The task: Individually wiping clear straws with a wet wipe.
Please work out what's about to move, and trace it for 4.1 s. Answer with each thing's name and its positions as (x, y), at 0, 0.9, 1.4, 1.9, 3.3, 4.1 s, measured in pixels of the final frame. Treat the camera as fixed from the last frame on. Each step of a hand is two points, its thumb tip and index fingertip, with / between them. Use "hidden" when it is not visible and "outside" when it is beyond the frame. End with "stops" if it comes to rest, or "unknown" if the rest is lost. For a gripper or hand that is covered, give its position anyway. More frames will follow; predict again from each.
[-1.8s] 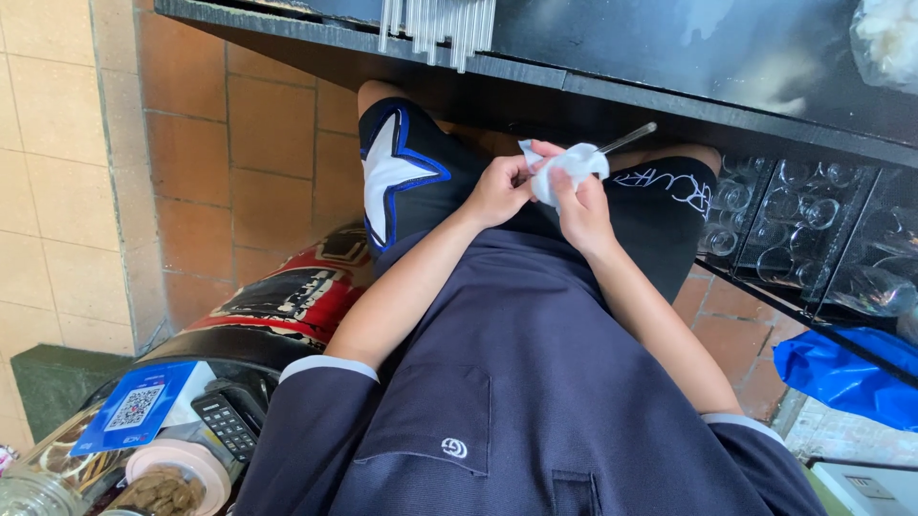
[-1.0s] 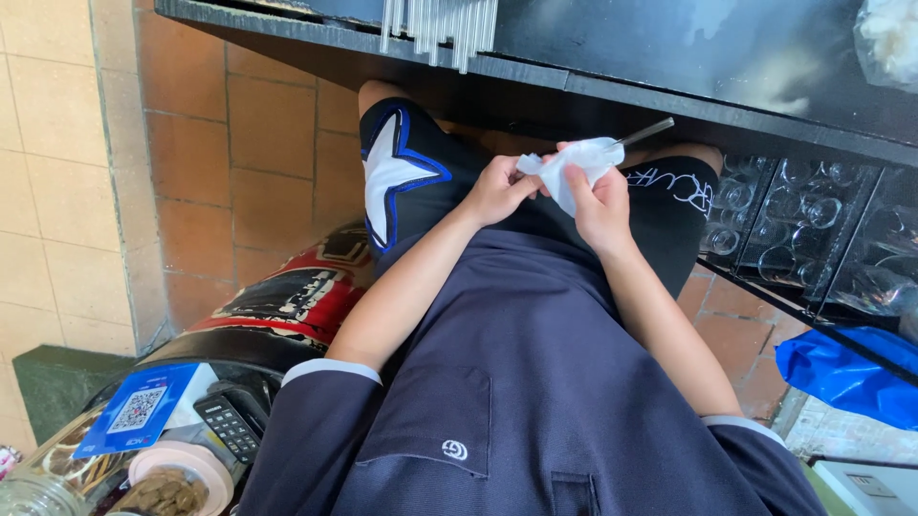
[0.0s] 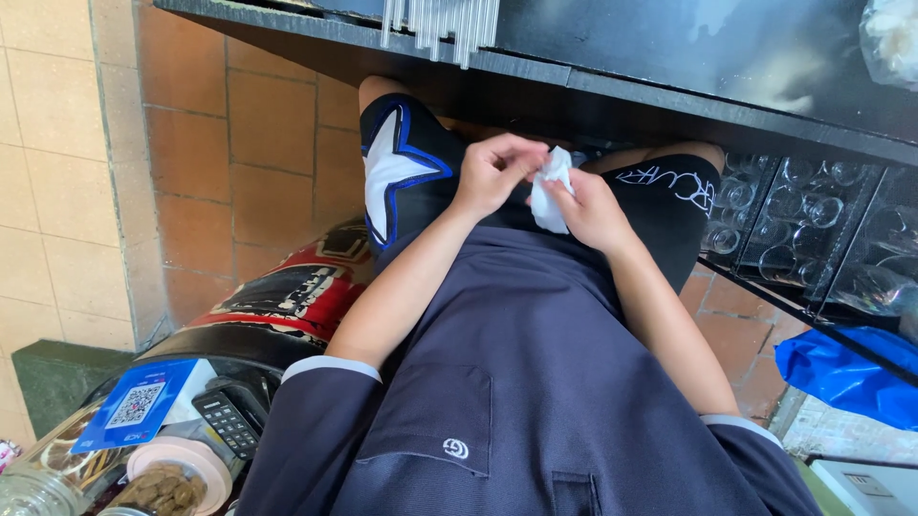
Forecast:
white wet wipe: (551, 191) (556, 185) (547, 199) (553, 193) (574, 178) (577, 181)
clear straw: (548, 166) (540, 163) (536, 161) (545, 163) outside outside
left hand: (534, 153)/(539, 138) (541, 158)/(549, 150) (505, 126)/(510, 120) (530, 148)/(531, 143) (333, 20)/(326, 5) outside
right hand: (548, 181)/(533, 181) (551, 168)/(539, 177) (553, 188)/(545, 186) (552, 181)/(547, 179) (607, 159)/(572, 147) (629, 159)/(578, 142)

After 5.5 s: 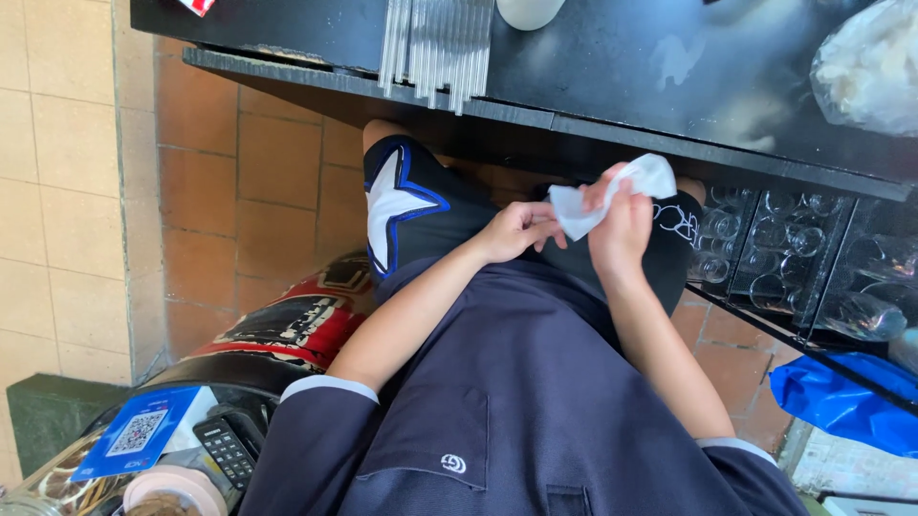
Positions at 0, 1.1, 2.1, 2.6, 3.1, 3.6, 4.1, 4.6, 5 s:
white wet wipe: (610, 193) (573, 189) (584, 192) (630, 186) (599, 194) (582, 182) (613, 185) (549, 199) (569, 198)
clear straw: (591, 205) (584, 183) (600, 182) (595, 193) (603, 187) (595, 173) (592, 194) (553, 197) (561, 199)
left hand: (557, 227)/(568, 226) (546, 208)/(550, 198) (548, 205)/(556, 218) (552, 210)/(550, 205) (551, 208)/(556, 202) (547, 202)/(551, 203) (551, 217)/(553, 213) (549, 223)/(543, 211) (555, 220)/(545, 209)
right hand: (627, 178)/(607, 176) (579, 184)/(570, 172) (596, 183)/(572, 182) (668, 180)/(646, 167) (616, 181)/(605, 170) (588, 180)/(587, 163) (625, 176)/(614, 160) (551, 202)/(542, 188) (568, 202)/(553, 183)

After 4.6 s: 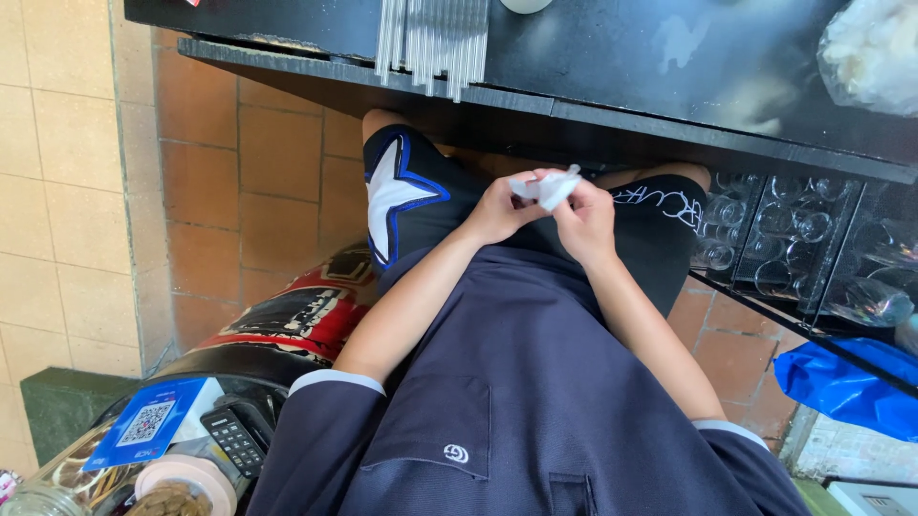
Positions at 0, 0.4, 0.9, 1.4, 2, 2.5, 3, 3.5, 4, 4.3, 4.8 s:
white wet wipe: (549, 188) (569, 187) (577, 194) (563, 199) (540, 205) (593, 169) (570, 189) (532, 195) (524, 221) (527, 224) (532, 205)
clear straw: (554, 186) (561, 187) (574, 191) (572, 192) (554, 193) (580, 182) (611, 160) (546, 169) (521, 191) stops
left hand: (549, 213)/(544, 200) (556, 209)/(545, 198) (549, 216)/(544, 207) (542, 213)/(554, 216) (533, 214)/(545, 215) (542, 205)/(542, 201) (527, 183)/(537, 172) (518, 168)/(535, 174) (495, 156)/(505, 141) (482, 147)/(490, 138) (531, 178)/(536, 172)
right hand: (551, 191)/(542, 177) (569, 191)/(552, 172) (576, 188)/(564, 180) (565, 195)/(554, 182) (553, 200)/(538, 187) (630, 162)/(605, 148) (599, 172)/(580, 166) (546, 195)/(535, 178) (531, 208)/(514, 190) (535, 201)/(521, 201) (536, 190)/(529, 182)

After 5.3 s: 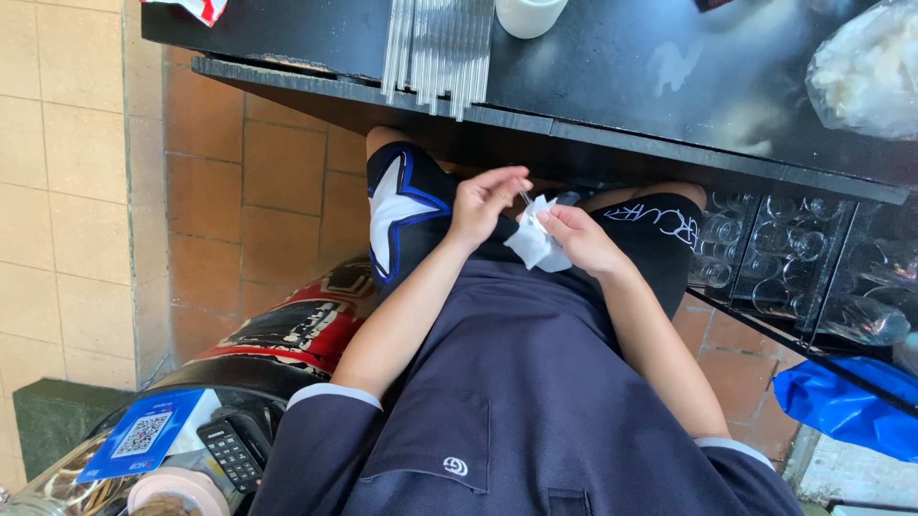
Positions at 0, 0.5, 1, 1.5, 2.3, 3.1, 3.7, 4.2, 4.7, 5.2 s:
white wet wipe: (535, 239) (531, 233) (568, 209) (559, 216) (560, 216) (568, 207) (619, 207) (544, 198) (542, 202) (607, 216)
clear straw: (532, 206) (517, 200) (316, 50) (368, 26) hidden (392, 30) stops
clear straw: hidden hidden hidden hidden hidden (575, 82) (603, 214) (566, 192) (563, 201) (590, 215)
left hand: (515, 183)/(523, 170) (474, 163)/(477, 155) (291, 113)/(286, 102) (362, 87)/(372, 82) (444, 32)/outside (574, 200)/(578, 175) (566, 230)/(574, 229) (545, 211)/(551, 215) (553, 217)/(557, 215) (556, 224)/(562, 224)
right hand: (541, 212)/(522, 220) (537, 220)/(522, 219) (597, 195)/(574, 184) (587, 202)/(562, 194) (586, 200)/(560, 194) (610, 195)/(573, 164) (653, 193)/(639, 183) (560, 200)/(546, 191) (564, 201)/(549, 189) (643, 204)/(617, 198)

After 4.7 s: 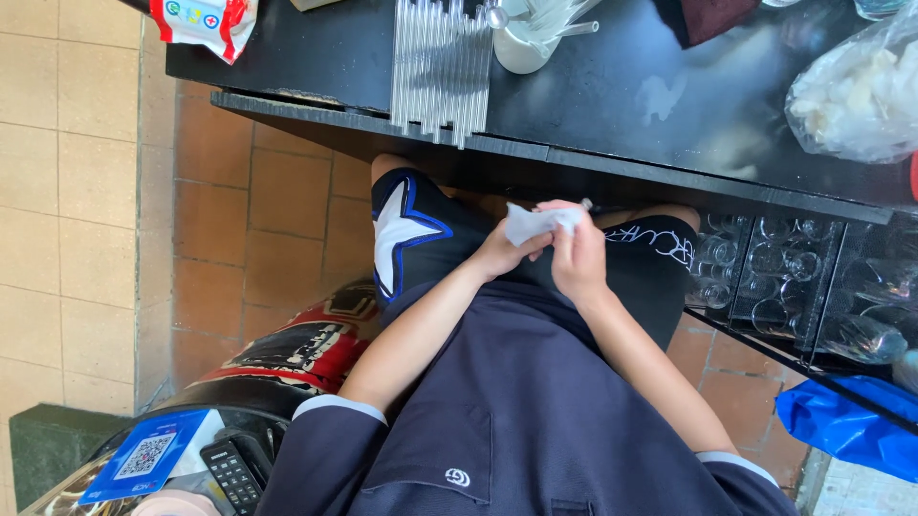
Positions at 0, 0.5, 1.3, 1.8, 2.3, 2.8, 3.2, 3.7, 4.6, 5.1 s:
white wet wipe: (539, 222) (602, 235) (590, 203) (541, 211) (564, 214) (540, 204) (601, 194) (568, 200) (558, 236) (536, 247)
clear straw: (559, 221) (587, 234) (580, 226) (573, 209) (583, 216) (569, 201) (585, 213) (587, 203) (567, 205) (530, 220)
left hand: (551, 237)/(555, 235) (554, 243)/(560, 244) (551, 239)/(557, 234) (545, 227)/(551, 234) (550, 239)/(554, 235) (543, 227)/(548, 232) (552, 239)/(558, 233) (551, 234)/(553, 231) (538, 213)/(550, 214) (485, 180)/(508, 171)
right hand: (560, 221)/(546, 209) (636, 224)/(611, 218) (624, 210)/(607, 187) (551, 224)/(547, 198) (569, 214)/(573, 207) (555, 217)/(545, 201) (634, 186)/(615, 174) (595, 197)/(583, 183) (578, 221)/(560, 217) (544, 233)/(542, 231)

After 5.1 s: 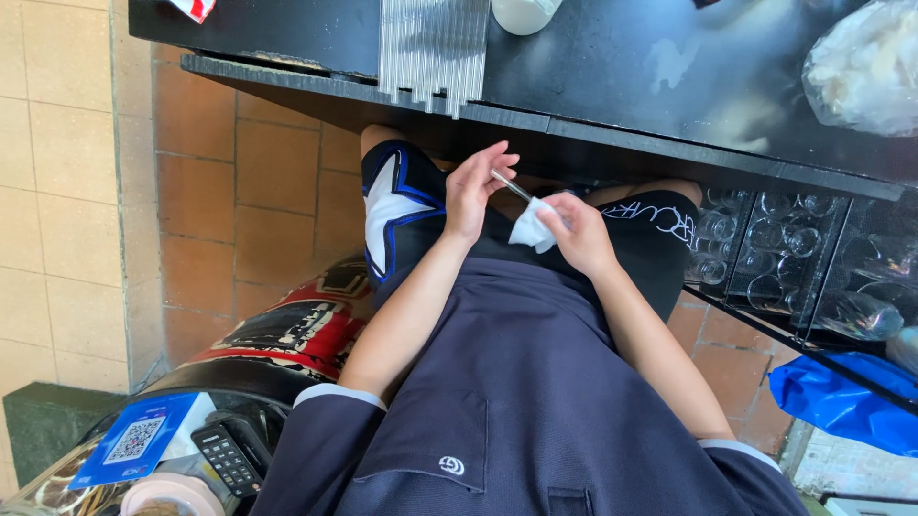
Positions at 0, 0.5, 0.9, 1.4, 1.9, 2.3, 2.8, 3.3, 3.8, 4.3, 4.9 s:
white wet wipe: (534, 226) (535, 222) (541, 234) (528, 221) (551, 233) (532, 226) (534, 222) (540, 239) (533, 219) (543, 241) (539, 236)
left hand: (480, 156)/(505, 146) (527, 185)/(532, 178) (492, 159)/(503, 149) (524, 183)/(524, 177) (494, 160)/(501, 149) (513, 171)/(519, 162) (529, 184)/(536, 176) (484, 156)/(495, 144) (538, 191)/(541, 185) (512, 171)/(524, 163) (500, 160)/(509, 152)
right hand: (542, 212)/(540, 209) (544, 203)/(536, 201) (543, 208)/(529, 222) (538, 207)/(533, 204) (551, 213)/(534, 225) (542, 208)/(529, 209) (543, 203)/(528, 208) (541, 215)/(533, 236) (540, 204)/(535, 201) (543, 212)/(528, 227) (540, 211)/(527, 225)

